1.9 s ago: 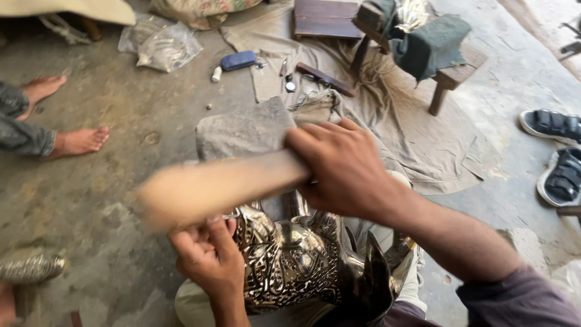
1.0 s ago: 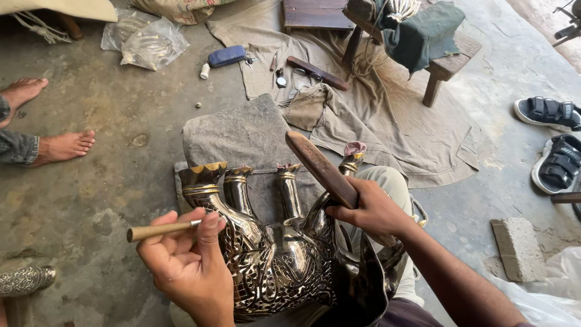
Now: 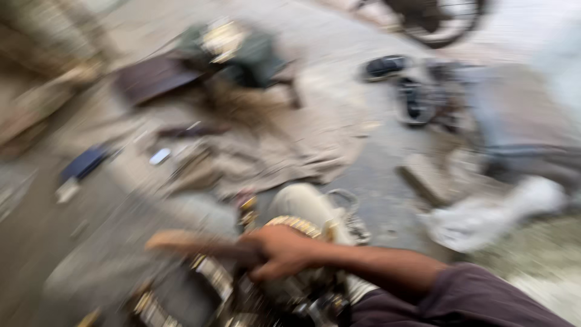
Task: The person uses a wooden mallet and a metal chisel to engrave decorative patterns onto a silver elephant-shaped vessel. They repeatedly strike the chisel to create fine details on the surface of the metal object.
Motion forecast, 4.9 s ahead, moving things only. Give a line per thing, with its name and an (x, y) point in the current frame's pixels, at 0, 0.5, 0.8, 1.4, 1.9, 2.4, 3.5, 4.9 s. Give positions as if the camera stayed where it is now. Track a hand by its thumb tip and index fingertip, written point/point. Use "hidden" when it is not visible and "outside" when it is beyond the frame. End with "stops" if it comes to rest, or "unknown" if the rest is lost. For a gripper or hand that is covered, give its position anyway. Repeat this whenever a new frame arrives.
flat wooden mallet: (227, 250) (249, 228) (224, 214) (106, 246) (127, 237) (79, 250) (104, 245) outside
small metal chisel: (88, 320) outside outside outside outside outside outside outside
left hand: (109, 308)/(71, 320) outside outside outside outside outside outside outside
right hand: (255, 277)/(239, 251) (252, 262)/(248, 236) (242, 248)/(221, 216) (143, 228)/(93, 227) (157, 224)/(97, 226) (123, 232)/(68, 235) (118, 234)/(54, 239) (32, 271)/outside

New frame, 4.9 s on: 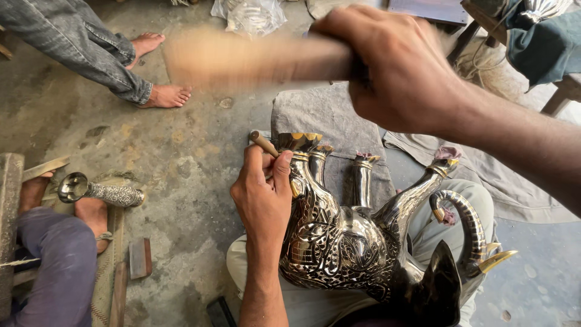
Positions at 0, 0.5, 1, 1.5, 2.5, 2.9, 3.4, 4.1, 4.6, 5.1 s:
flat wooden mallet: (309, 59) (327, 66) (423, 113) (404, 136) (447, 162) (436, 153) (438, 139) (420, 164) (432, 169) (433, 174)
small metal chisel: (268, 147) (267, 148) (263, 192) (286, 194) (307, 190) (322, 195) (319, 192) (317, 198) (315, 204) (315, 205)
left hand: (288, 152)/(274, 159) (287, 153)/(272, 162) (286, 199)/(267, 182) (307, 201)/(293, 196) (320, 207)/(313, 184) (326, 215)/(318, 192) (326, 215)/(314, 194) (325, 212)/(316, 195) (321, 210)/(314, 194) (322, 212)/(320, 196)
right hand: (357, 71)/(324, 41) (359, 69)/(329, 48) (431, 144)/(454, 121) (398, 173)/(411, 143) (427, 205)/(443, 185) (436, 188)/(440, 145) (423, 173)/(416, 132) (423, 164)/(418, 132) (432, 164)/(412, 136) (432, 170)/(409, 147)

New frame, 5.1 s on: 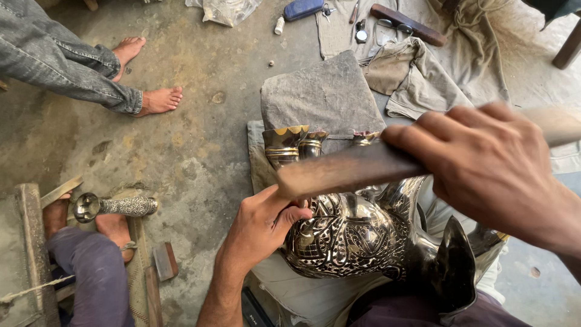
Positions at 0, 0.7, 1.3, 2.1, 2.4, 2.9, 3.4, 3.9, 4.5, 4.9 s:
flat wooden mallet: (422, 154) (408, 150) (416, 141) (420, 133) (464, 129) (419, 130) (409, 139) (418, 148) (456, 147) (386, 117)
small metal chisel: (302, 203) (300, 197) (275, 197) (304, 199) (301, 197) (301, 200) (300, 195) (300, 198) (290, 179) (290, 176)
left hand: (310, 210)/(306, 193) (308, 210)/(304, 198) (297, 207)/(288, 196) (298, 211)/(303, 194) (295, 209)/(300, 191) (296, 207)/(300, 193) (302, 206)/(300, 190) (302, 203)/(298, 187) (301, 197)/(290, 175) (307, 192)/(291, 184)
right hand: (422, 150)/(393, 128) (436, 160)/(399, 120) (427, 148)/(414, 111) (418, 144)/(419, 119) (424, 148)/(432, 128) (407, 138)/(411, 112) (413, 146)/(410, 113) (422, 149)/(418, 124) (429, 185)/(453, 151) (404, 172)/(387, 112)

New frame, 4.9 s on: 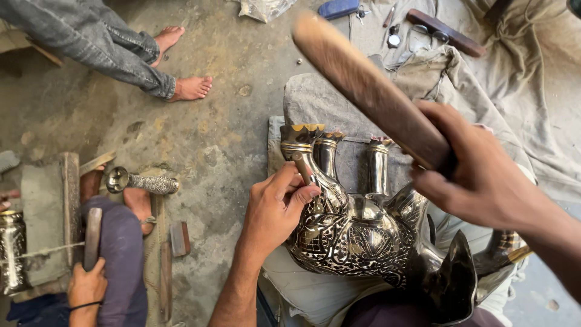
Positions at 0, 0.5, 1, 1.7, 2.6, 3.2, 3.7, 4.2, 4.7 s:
flat wooden mallet: (404, 123) (358, 119) (371, 107) (383, 102) (370, 114) (345, 120) (348, 116) (366, 142) (388, 138)
small metal chisel: (304, 171) (305, 174) (305, 176) (308, 172) (308, 173) (310, 176) (312, 178) (311, 183) (312, 178)
right hand: (417, 178)/(405, 118) (386, 129)/(353, 100) (409, 108)/(393, 90) (411, 125)/(403, 109) (416, 126)/(395, 112) (374, 142)/(362, 119) (380, 146)/(371, 115) (390, 141)/(385, 124) (418, 159)/(412, 134)

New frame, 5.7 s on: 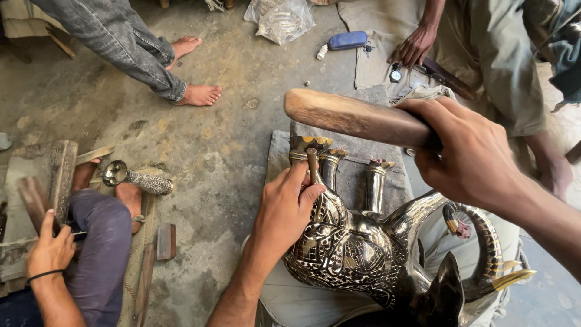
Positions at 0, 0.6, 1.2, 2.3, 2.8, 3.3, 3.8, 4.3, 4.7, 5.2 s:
flat wooden mallet: (395, 127) (384, 136) (385, 117) (564, 203) (557, 198) (507, 106) (341, 113) (346, 120) (314, 111) (349, 117)
small metal chisel: (313, 167) (313, 169) (311, 164) (256, 213) (251, 221) (277, 192) (287, 181) stops
left hand: (323, 185)/(311, 169) (324, 185)/(315, 171) (323, 180)/(310, 170) (270, 216)/(262, 206) (266, 222)/(253, 212) (293, 202)/(282, 187) (305, 196)/(294, 193) stops
right hand: (422, 151)/(406, 106) (404, 146)/(385, 114) (415, 143)/(400, 103) (534, 201)/(534, 196) (527, 199)/(525, 192) (489, 181)/(495, 165) (352, 108)/(337, 102) (351, 114)/(337, 111) (357, 116)/(341, 112) (354, 113)/(335, 109)

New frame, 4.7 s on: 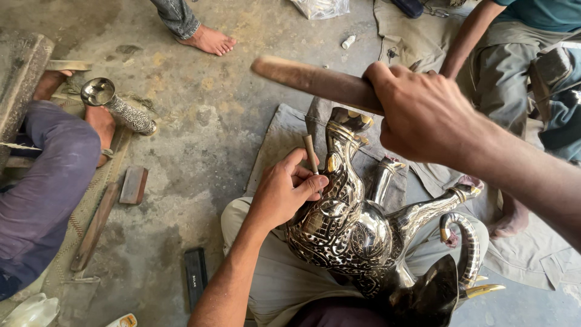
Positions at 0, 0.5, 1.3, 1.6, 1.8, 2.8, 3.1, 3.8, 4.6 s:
flat wooden mallet: (363, 94) (395, 110) (368, 101) (401, 114) (395, 115) (424, 122) (417, 150) (526, 229) (511, 229)
small metal chisel: (312, 157) (311, 157) (311, 158) (312, 161) (312, 160) (312, 164) (312, 172) (231, 236) (279, 220)
left hand: (326, 177)/(313, 172) (324, 177)/(313, 171) (325, 179)/(314, 172) (327, 182)/(317, 173) (327, 182)/(317, 173) (327, 185)/(319, 171) (323, 185)/(315, 173) (249, 238)/(237, 228) (301, 224)/(280, 203)
right hand: (407, 111)/(389, 104) (403, 108)/(383, 99) (409, 117)/(391, 103) (411, 117)/(388, 105) (408, 115)/(393, 107) (429, 116)/(399, 106) (446, 158)/(424, 120) (496, 245)/(499, 246) (486, 236)/(484, 239)

